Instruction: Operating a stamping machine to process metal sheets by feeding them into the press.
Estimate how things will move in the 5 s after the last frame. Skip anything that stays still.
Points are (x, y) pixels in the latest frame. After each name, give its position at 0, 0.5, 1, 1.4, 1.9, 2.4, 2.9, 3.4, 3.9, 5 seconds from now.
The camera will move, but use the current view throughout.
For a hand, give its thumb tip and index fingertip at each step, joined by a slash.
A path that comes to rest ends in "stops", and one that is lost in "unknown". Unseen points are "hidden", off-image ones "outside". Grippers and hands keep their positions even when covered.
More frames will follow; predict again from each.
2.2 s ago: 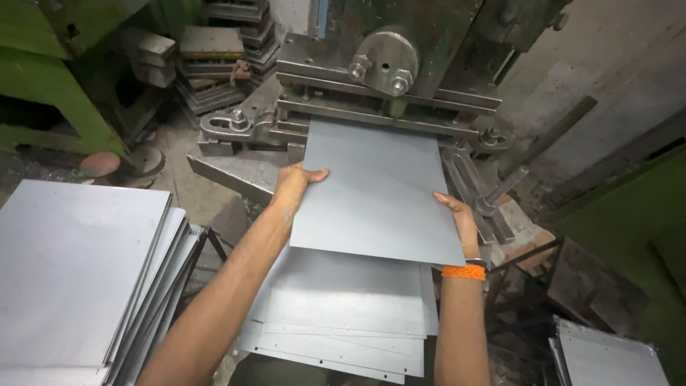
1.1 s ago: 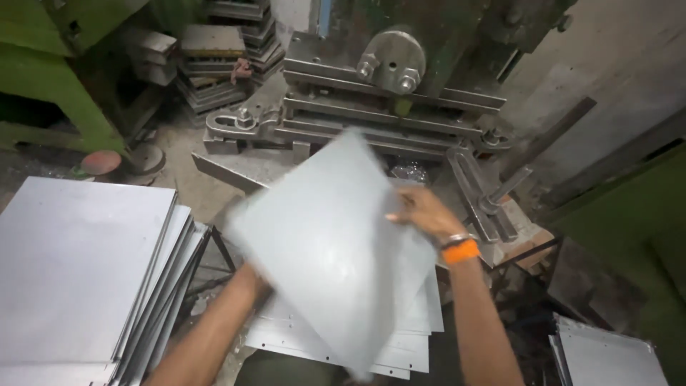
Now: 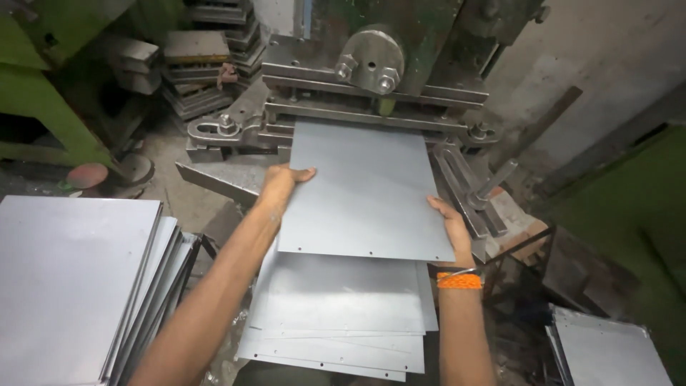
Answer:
grey metal sheet: (364, 190) (363, 190) (362, 195) (354, 198) (296, 260) stops
grey metal sheet: (56, 287) (56, 287) (56, 287) (56, 287) (56, 287) (21, 306) (13, 308) (27, 306) (45, 313) (337, 240)
left hand: (314, 176)/(308, 168) (312, 177)/(307, 170) (315, 179)/(308, 170) (315, 180)/(311, 172) (124, 191)/(102, 169) (164, 250)/(140, 224) (177, 231)/(175, 217) (175, 228)/(177, 218) (52, 178)/(19, 146) (280, 250)/(279, 223)
right hand: (435, 200)/(434, 193) (435, 205)/(433, 198) (437, 204)/(434, 200) (425, 203)/(436, 199) (285, 247)/(288, 215) (176, 317)/(174, 313) (139, 337)/(138, 335) (145, 336)/(143, 337) (145, 338)/(152, 333) (413, 255)/(409, 242)

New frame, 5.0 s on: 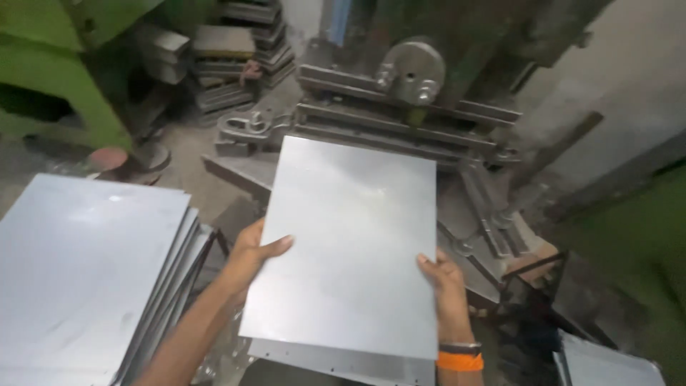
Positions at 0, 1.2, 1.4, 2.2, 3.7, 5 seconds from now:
grey metal sheet: (348, 241) (387, 194) (386, 195) (358, 238) (388, 200) (363, 228)
left hand: (291, 247)/(291, 220) (339, 178)/(334, 168) (342, 177)/(333, 167) (261, 199)/(313, 200) (345, 185)/(339, 178) (313, 209)/(290, 181)
right hand: (422, 263)/(419, 249) (464, 207)/(458, 205) (461, 206)/(456, 204) (434, 232)/(438, 216) (455, 223)/(454, 206) (431, 231)/(447, 215)

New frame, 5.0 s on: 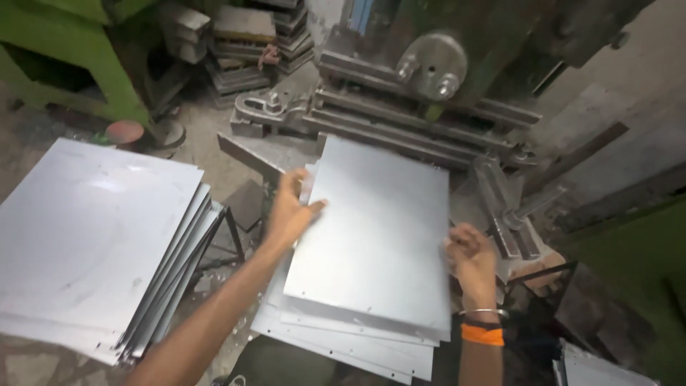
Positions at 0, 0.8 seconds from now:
grey metal sheet: (375, 231) (361, 266)
grey metal sheet: (91, 236) (54, 256)
left hand: (329, 208)/(309, 176) (157, 248)/(119, 227)
right hand: (445, 241)/(463, 226) (169, 288)/(197, 274)

